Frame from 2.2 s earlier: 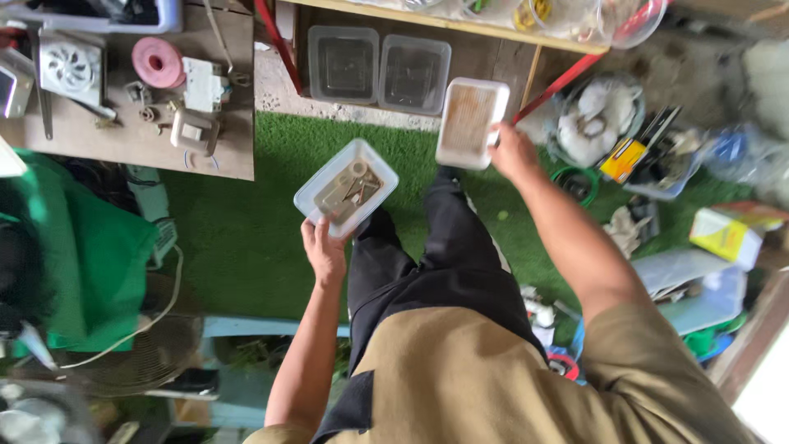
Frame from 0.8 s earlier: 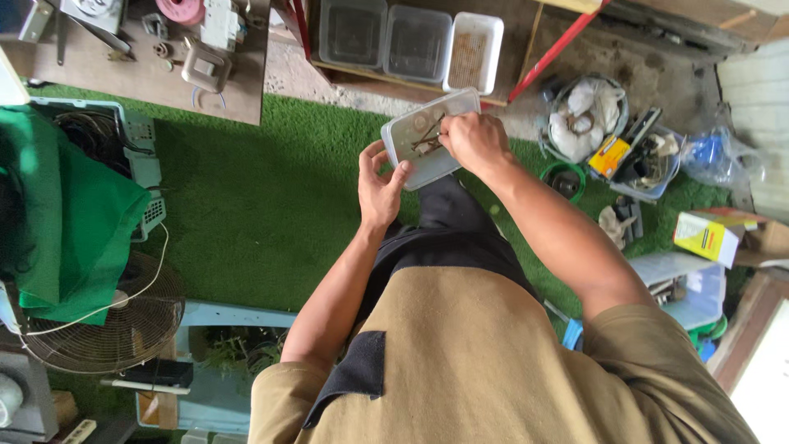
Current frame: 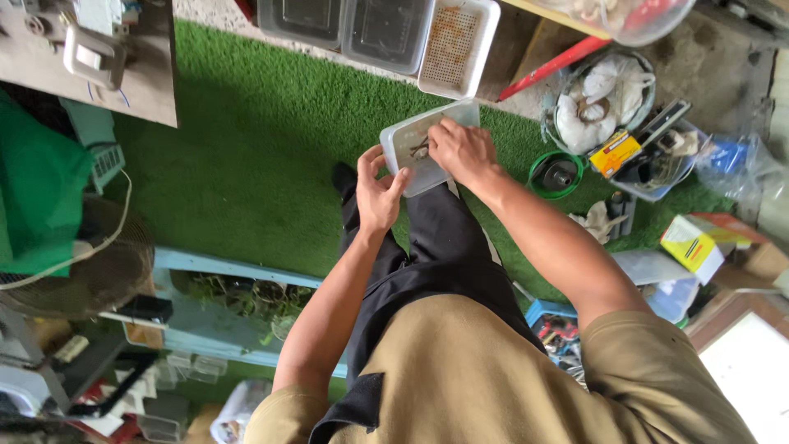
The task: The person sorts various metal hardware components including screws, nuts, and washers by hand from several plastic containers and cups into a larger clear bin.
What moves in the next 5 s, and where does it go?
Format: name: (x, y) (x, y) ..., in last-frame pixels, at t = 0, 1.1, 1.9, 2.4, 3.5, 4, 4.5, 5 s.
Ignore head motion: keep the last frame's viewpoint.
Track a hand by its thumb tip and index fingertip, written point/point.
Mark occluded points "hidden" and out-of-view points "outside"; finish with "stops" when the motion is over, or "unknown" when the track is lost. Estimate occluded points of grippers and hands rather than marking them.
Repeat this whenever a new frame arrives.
clear rectangular plastic tub of hardware: (428, 148) (374, 131) (251, 139) (240, 120) (281, 134) (250, 179) (245, 190) (239, 151)
thin brass rod: hidden hidden hidden hidden (299, 120) (320, 56) (315, 40) hidden
left hand: (405, 170)/(380, 148) (357, 162)/(335, 152) (221, 165)/(215, 150) (204, 146)/(191, 116) (240, 161)/(234, 145) (218, 207)/(219, 198) (214, 220)/(215, 209) (202, 192)/(192, 164)
right hand: (433, 141)/(437, 140) (382, 122)/(379, 111) (309, 32)/(312, 26) (257, 130)/(253, 118) (302, 128)/(290, 120) (317, 61)/(320, 63) (310, 38)/(313, 39) (261, 173)/(259, 167)

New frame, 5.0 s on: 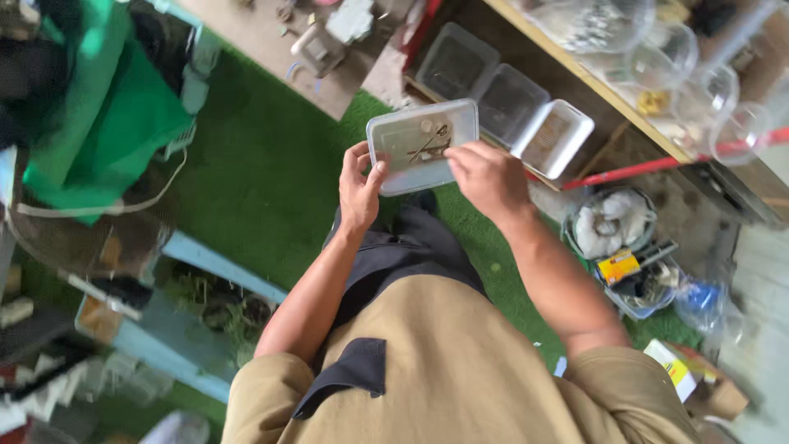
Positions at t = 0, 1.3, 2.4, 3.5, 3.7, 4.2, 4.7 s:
clear rectangular plastic tub of hardware: (423, 146) (396, 170) (356, 173) (349, 206) (333, 227) (337, 231) (360, 244)
left hand: (384, 165)/(372, 144) (358, 159)/(355, 139) (323, 184)/(313, 178) (310, 223)/(298, 189) (298, 245)/(282, 206) (295, 244)/(290, 216) (316, 251)/(314, 221)
right hand: (454, 162)/(452, 158) (406, 193)/(406, 188) (437, 97)/(438, 99) (359, 213)/(355, 201) (345, 221)/(343, 212) (322, 236)/(326, 220) (359, 256)/(357, 256)

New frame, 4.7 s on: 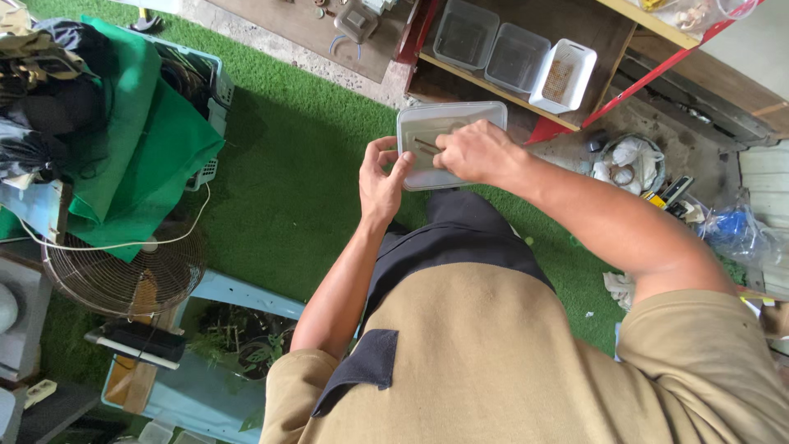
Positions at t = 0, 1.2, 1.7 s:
clear rectangular plastic tub of hardware: (449, 144) (318, 36) (208, 15)
small silver metal piece: hidden (336, 10) outside
left hand: (410, 156)/(395, 141) (283, 59)/(280, 66) (176, 38)/(181, 47)
right hand: (445, 164)/(441, 168) (341, 6)/(336, 1) outside

